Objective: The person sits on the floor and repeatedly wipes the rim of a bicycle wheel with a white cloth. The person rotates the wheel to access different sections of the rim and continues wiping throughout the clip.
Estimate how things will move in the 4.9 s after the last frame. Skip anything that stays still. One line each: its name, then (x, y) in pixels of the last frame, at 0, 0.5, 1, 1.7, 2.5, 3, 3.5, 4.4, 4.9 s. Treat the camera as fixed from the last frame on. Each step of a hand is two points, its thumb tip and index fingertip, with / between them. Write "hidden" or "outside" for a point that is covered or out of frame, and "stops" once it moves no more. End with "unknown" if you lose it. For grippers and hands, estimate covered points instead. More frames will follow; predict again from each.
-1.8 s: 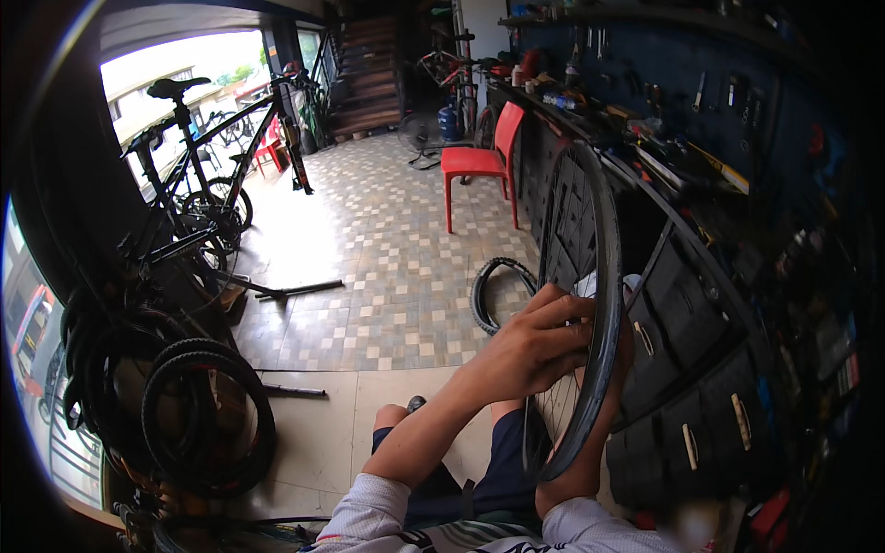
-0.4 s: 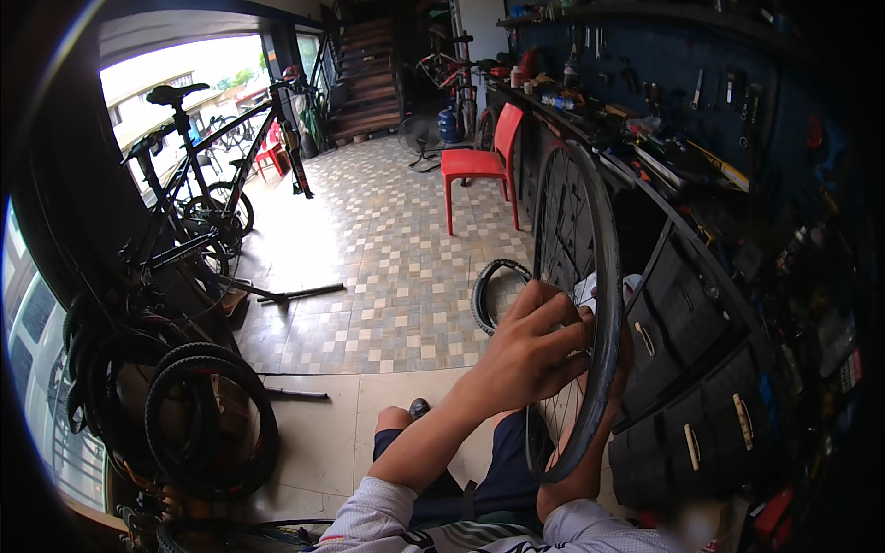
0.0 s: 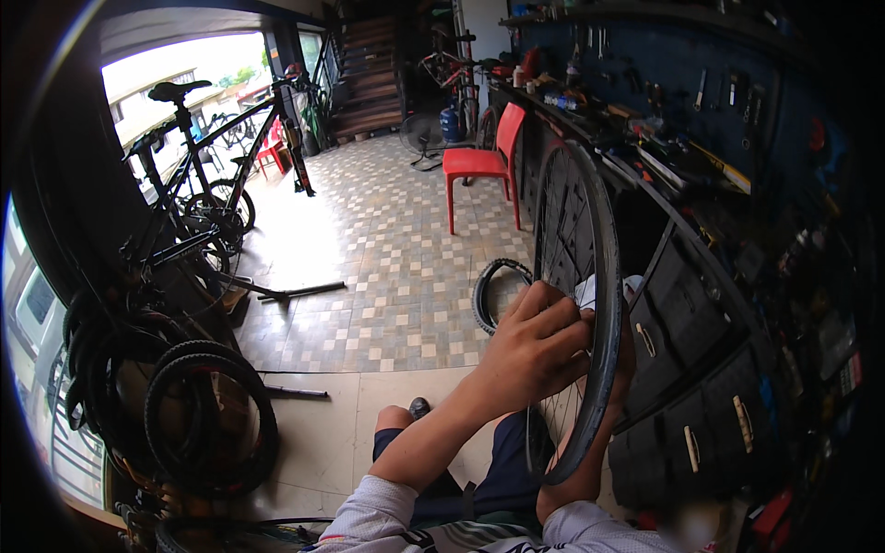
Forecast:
black spoked bicycle wheel without tire: (574, 308) (579, 309) (592, 308) (558, 295) (560, 296) (559, 296) (559, 298) stops
left hand: (577, 363)/(584, 338) (586, 371)/(593, 340) (594, 384)/(595, 323) (508, 363)/(518, 295) (494, 366)/(509, 293) (498, 371)/(513, 296) (502, 376)/(517, 301) (508, 378)/(527, 302) (506, 381)/(524, 306)
right hand: (607, 323)/(598, 289) (593, 324)/(584, 300) (619, 315)/(598, 314) (527, 317)/(541, 296) (520, 327)/(549, 285) (526, 326)/(550, 290) (529, 330)/(551, 299) (544, 328)/(554, 301) (550, 319)/(560, 299)

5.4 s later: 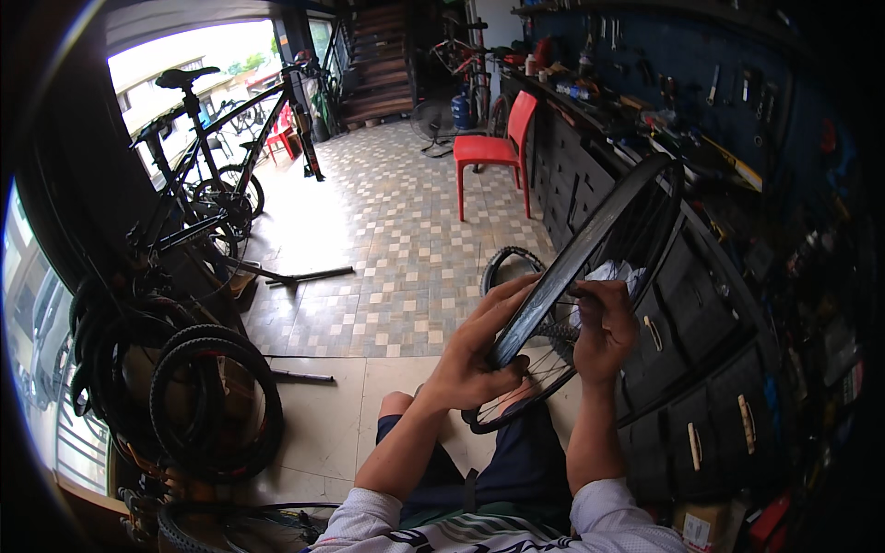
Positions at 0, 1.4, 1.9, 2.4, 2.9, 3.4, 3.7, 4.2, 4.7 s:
black spoked bicycle wheel without tire: (574, 290) (563, 279) (563, 281) (562, 284) (566, 282) (552, 280) stops
left hand: (515, 368)/(537, 287) (500, 379)/(499, 317) (517, 352)/(524, 284) (516, 350)/(527, 285) (516, 363)/(532, 292) (515, 354)/(524, 282) stops
right hand: (580, 297)/(580, 283) (563, 279)/(557, 264) (564, 287)/(567, 274) (533, 311)/(552, 280) (556, 302)/(555, 280) (529, 299)/(555, 276) (536, 302)/(545, 283) (529, 299)/(554, 274) (540, 302)/(539, 276)

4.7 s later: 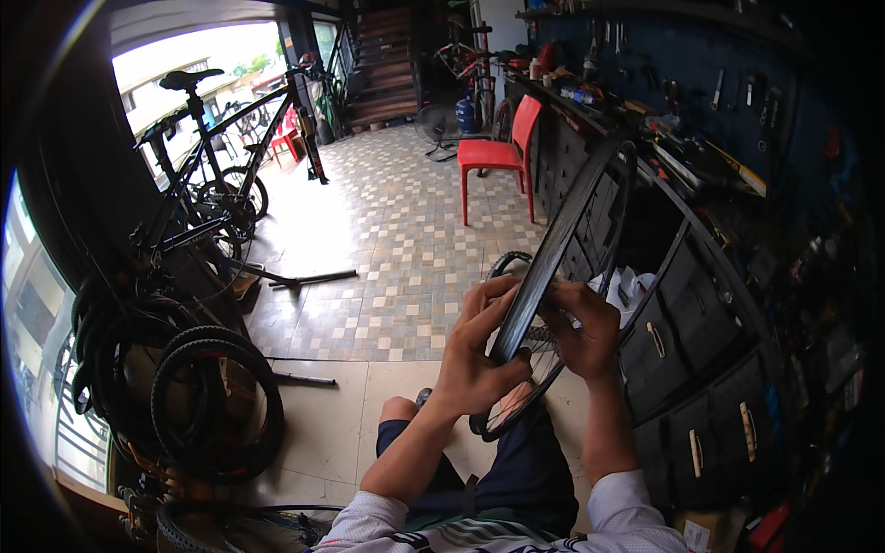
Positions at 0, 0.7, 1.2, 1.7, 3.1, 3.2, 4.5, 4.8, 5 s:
black spoked bicycle wheel without tire: (556, 286) (554, 286) (562, 288) (570, 290) (573, 292) (573, 292) (577, 293) (573, 291) (581, 293)
left hand: (521, 360)/(526, 285) (523, 358)/(527, 285) (524, 363)/(540, 286) (530, 358)/(541, 289) (535, 361)/(544, 290) (534, 360)/(543, 289) (533, 368)/(547, 291) (533, 365)/(546, 293) (535, 368)/(552, 299)
right hand: (543, 310)/(542, 284) (540, 297)/(558, 279) (555, 302)/(545, 298) (547, 309)/(570, 281) (556, 306)/(578, 286) (555, 307)/(576, 287) (573, 297)/(572, 273) (553, 315)/(572, 288) (574, 308)/(574, 280)

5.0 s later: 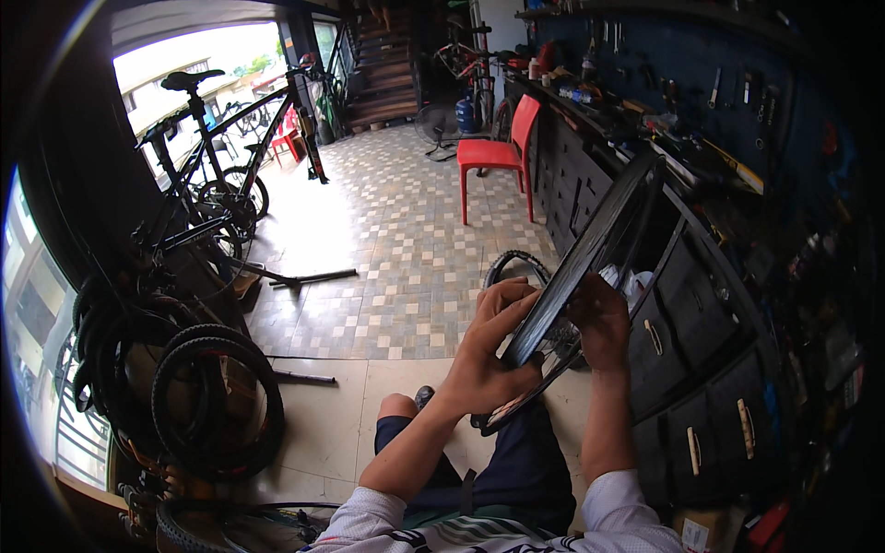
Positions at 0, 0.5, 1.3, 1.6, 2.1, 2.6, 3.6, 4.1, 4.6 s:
left hand: (528, 362)/(544, 293) (525, 360)/(541, 286) (531, 367)/(547, 294) (533, 367)/(549, 297) (532, 361)/(546, 297) (532, 361)/(545, 296) (541, 363)/(553, 292) (542, 375)/(554, 298) (547, 373)/(555, 295)
right hand: (566, 302)/(566, 274) (545, 308)/(560, 284) (571, 301)/(577, 287) (560, 311)/(567, 300) (560, 314)/(576, 294) (546, 326)/(571, 291) (586, 299)/(585, 290) (555, 327)/(584, 296) (571, 324)/(578, 310)

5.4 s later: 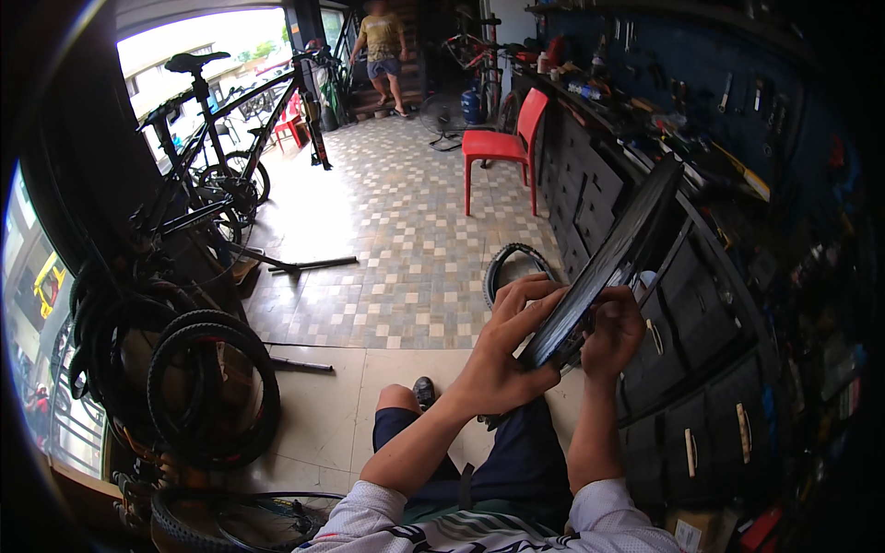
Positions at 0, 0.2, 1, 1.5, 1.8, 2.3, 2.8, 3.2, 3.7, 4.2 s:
black spoked bicycle wheel without tire: (585, 288) (581, 287) (576, 286) (578, 286) (573, 284) (576, 285) (579, 285) (588, 281) (576, 281) (569, 276)
left hand: (551, 366)/(563, 291) (547, 365)/(561, 291) (545, 361)/(558, 288) (550, 363)/(559, 289) (540, 360)/(554, 288) (542, 361)/(558, 286) (535, 360)/(552, 291) (518, 357)/(536, 288) (493, 381)/(527, 321) (500, 369)/(507, 304)
right hand: (594, 307)/(595, 290) (562, 324)/(582, 295) (561, 325)/(592, 291) (591, 299)/(586, 290) (559, 322)/(579, 291) (581, 302)/(576, 298) (576, 301)/(581, 289) (549, 309)/(548, 291) (582, 254)/(587, 227) (554, 289)/(550, 275)

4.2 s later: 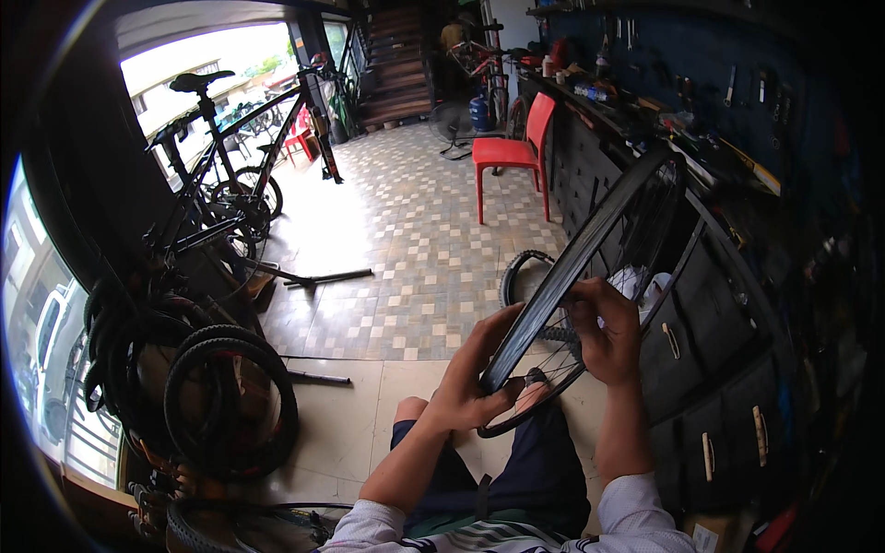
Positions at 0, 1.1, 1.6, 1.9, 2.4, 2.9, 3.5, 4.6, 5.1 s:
black spoked bicycle wheel without tire: (582, 288) (578, 298) (574, 300) (575, 300) (572, 294) (569, 288) (562, 297) stops
left hand: (514, 383)/(520, 318) (544, 370)/(557, 304) (551, 371)/(562, 295) (550, 374)/(562, 295) (542, 367)/(555, 293) (541, 346)/(552, 276) (559, 354)/(559, 275) (565, 347)/(568, 274) (572, 322)/(570, 258)
right hand: (567, 302)/(562, 287) (583, 313)/(594, 289) (577, 313)/(599, 287) (597, 304)/(597, 277) (570, 304)/(579, 285) (556, 296)/(579, 272) (591, 282)/(605, 259) (584, 306)/(611, 270) (583, 282)/(604, 255)

